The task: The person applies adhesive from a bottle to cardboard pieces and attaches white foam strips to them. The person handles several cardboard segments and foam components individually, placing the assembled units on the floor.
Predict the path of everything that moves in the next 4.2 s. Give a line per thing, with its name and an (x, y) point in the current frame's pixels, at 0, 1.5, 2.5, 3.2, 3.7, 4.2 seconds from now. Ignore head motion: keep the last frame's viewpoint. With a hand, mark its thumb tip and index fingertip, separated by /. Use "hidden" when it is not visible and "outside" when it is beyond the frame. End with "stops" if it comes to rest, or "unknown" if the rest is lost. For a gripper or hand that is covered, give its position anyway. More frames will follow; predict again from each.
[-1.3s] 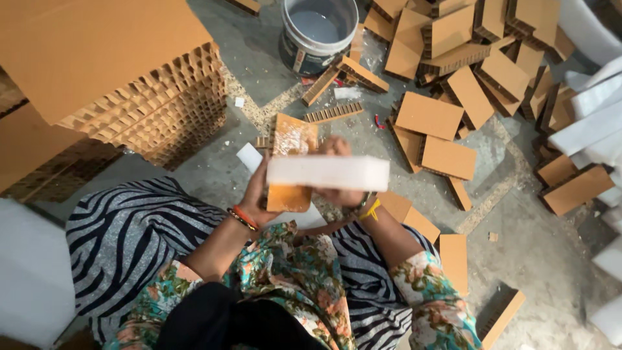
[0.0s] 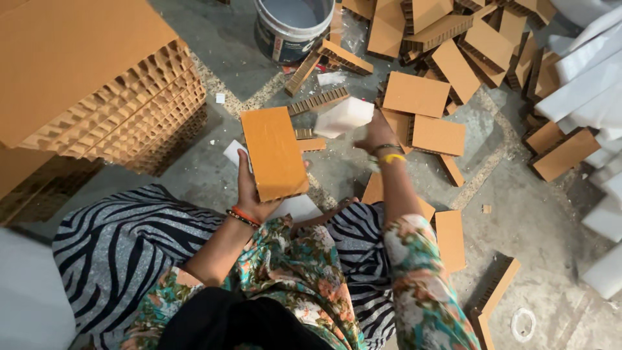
rectangular honeycomb cardboard piece: (274, 154) outside hidden hidden hidden hidden
rectangular honeycomb cardboard piece: (375, 190) (375, 190) (375, 190) (375, 190) (327, 195) (277, 165)
left hand: (239, 149)/(287, 142) (316, 233)/(314, 228) (359, 222)/(364, 213) (345, 219)/(358, 210) (289, 189)/(316, 182) (251, 163)/(290, 156)
right hand: (353, 143)/(366, 116) (481, 21)/(522, 2) (442, 222)/(462, 210) (401, 220)/(416, 193) (391, 243)/(394, 230) (380, 146)/(403, 103)

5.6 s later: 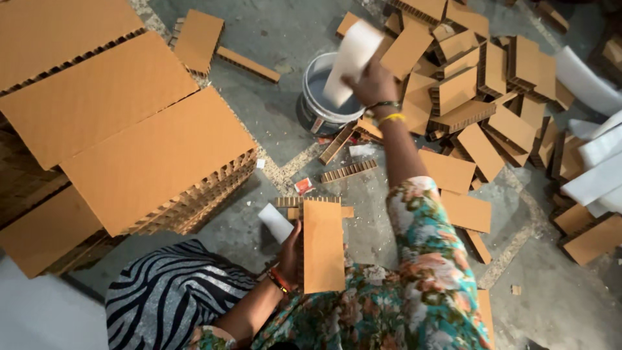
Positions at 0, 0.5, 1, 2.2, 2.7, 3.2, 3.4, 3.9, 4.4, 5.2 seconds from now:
white foam block applicator: (352, 63) (367, 58) (397, 118) (345, 262) (384, 204) (353, 237) (365, 241) (387, 209) (382, 216) (375, 190)
rectangular honeycomb cardboard piece: (323, 246) (319, 248) (301, 209) (303, 198) (322, 229) (305, 199) (311, 209) (334, 238) (317, 206) (322, 219)
left hand: (297, 220)/(332, 222) (291, 221)/(327, 222) (272, 193)/(302, 189) (277, 180)/(311, 181) (309, 198)/(329, 202) (284, 179)/(314, 181) (291, 187)/(316, 181) (320, 201)/(342, 211) (298, 183)/(321, 179) (303, 196)/(325, 197)
right hand: (343, 83)/(360, 66) (357, 72)/(381, 48) (390, 131)/(401, 122) (319, 263)/(316, 246) (350, 196)/(358, 182) (330, 245)/(331, 225) (345, 248)/(343, 233) (358, 208)/(365, 189) (353, 223)/(361, 207) (341, 194)/(349, 187)

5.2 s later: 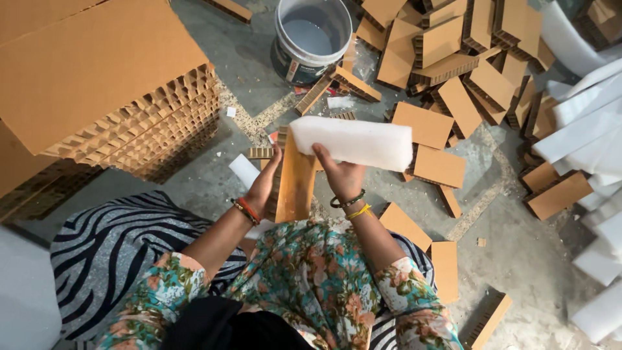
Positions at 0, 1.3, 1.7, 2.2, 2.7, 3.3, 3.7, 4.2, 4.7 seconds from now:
white foam block applicator: (351, 142) (382, 144) (354, 168) (351, 142) (332, 160) stops
rectangular honeycomb cardboard piece: (295, 177) (314, 194) (277, 151) (274, 154) (275, 151) (379, 117) hidden hidden hidden
left hand: (274, 152)/(299, 154) (300, 171)/(313, 164) (248, 131)/(287, 130) (238, 134)/(277, 129) (236, 140)/(286, 131) (324, 200)/(325, 179) (322, 195)/(325, 186) (319, 192)/(321, 186) (300, 185)/(304, 175)
right hand: (316, 150)/(325, 143) (352, 145)/(361, 136) (327, 181)/(333, 165) (335, 156)/(342, 144) (316, 216)/(336, 168) (393, 158)/(424, 130) (493, 4)/(571, 6) (405, 220)/(426, 190) (413, 237)/(423, 208)

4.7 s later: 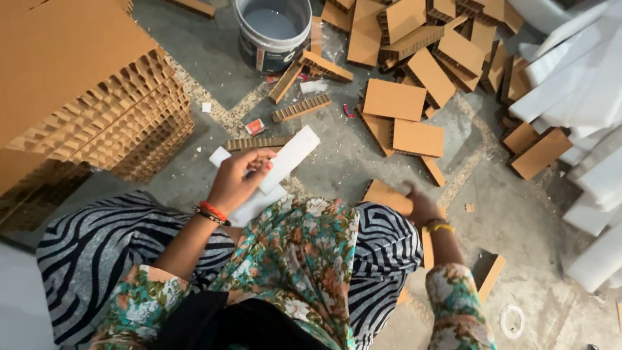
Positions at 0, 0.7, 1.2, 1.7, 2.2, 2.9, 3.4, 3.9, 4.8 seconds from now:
white foam block applicator: (289, 157) (289, 157) (273, 139) (363, 92) outside outside outside (256, 127) (257, 179)
rectangular honeycomb cardboard piece: (389, 198) (227, 144) (209, 133) (198, 121) (196, 118) (179, 119) (166, 121) (191, 124) (207, 129)
left hand: (270, 166)/(273, 157) (210, 151)/(253, 132) (176, 127)/(227, 112) (178, 123)/(224, 108) (196, 128)/(239, 117) (209, 127)/(246, 123) (211, 124)/(247, 120) (202, 119)/(238, 116) (208, 120)/(247, 121)
right hand: (398, 211)/(405, 182) (283, 146)/(278, 141) (297, 159)/(292, 131) (380, 89)/(382, 94) (318, 17)/(328, 9) outside (308, 21)/outside (272, 156)/(279, 138) (268, 208)/(262, 186)

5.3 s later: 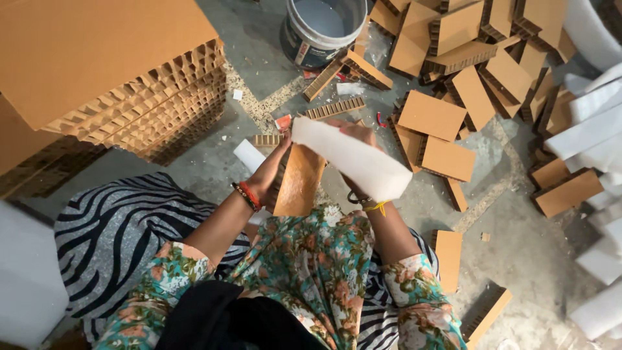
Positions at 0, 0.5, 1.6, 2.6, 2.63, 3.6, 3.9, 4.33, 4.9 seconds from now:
white foam block applicator: (351, 157) (336, 168) (331, 192) (388, 146) stops
rectangular honeycomb cardboard piece: (299, 176) (293, 126) (290, 128) (293, 140) (292, 140) (414, 33) outside hidden hidden
rectangular honeycomb cardboard piece: (448, 261) (448, 261) (448, 261) (448, 261) (448, 261) (448, 261) (448, 261) (448, 261) (469, 209)
left hand: (285, 135)/(313, 142) (267, 93)/(302, 95) (260, 95)/(296, 96) (258, 109)/(297, 113) (257, 110)/(297, 113) (270, 120)/(298, 112) (274, 119)/(301, 117) (282, 126)/(306, 128) (327, 184)/(329, 160)
right hand: (324, 147)/(340, 129) (312, 177)/(321, 155) (311, 202)/(308, 180) (368, 157)/(388, 145) (367, 158)/(387, 145) (414, 91)/(481, 72) (511, 1)/outside (450, 216)/(479, 201) (438, 232)/(483, 204)

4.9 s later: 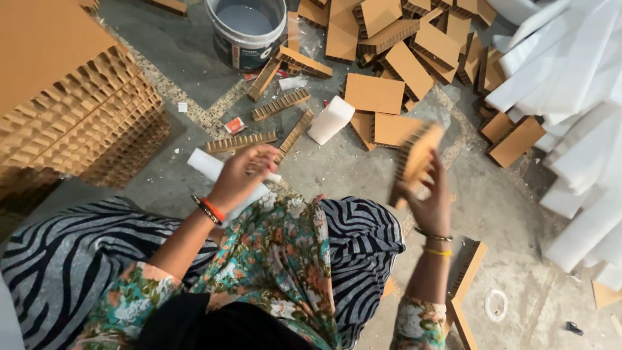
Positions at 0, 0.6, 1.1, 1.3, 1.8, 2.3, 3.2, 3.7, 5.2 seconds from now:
white foam block applicator: (331, 120) (320, 118) outside outside outside (265, 101) (257, 195) (288, 118) (260, 190)
rectangular honeycomb cardboard piece: (416, 163) (208, 146) (223, 147) (222, 145) (221, 145) (217, 138) (220, 129) (246, 156) (219, 128)
left hand: (270, 168)/(270, 145) (183, 147)/(218, 137) (201, 148)/(229, 144) (200, 147)/(230, 144) (201, 147)/(227, 143) (187, 135)/(226, 127) (185, 129)/(231, 132) (220, 141)/(253, 143) (183, 128)/(228, 128)
right hand: (392, 192)/(427, 156) (312, 128)/(333, 101) (252, 3)/outside (234, 16)/outside outside (262, 119)/(266, 109) (234, 200)/(227, 182) (261, 119)/(268, 100) (238, 194)/(230, 169)

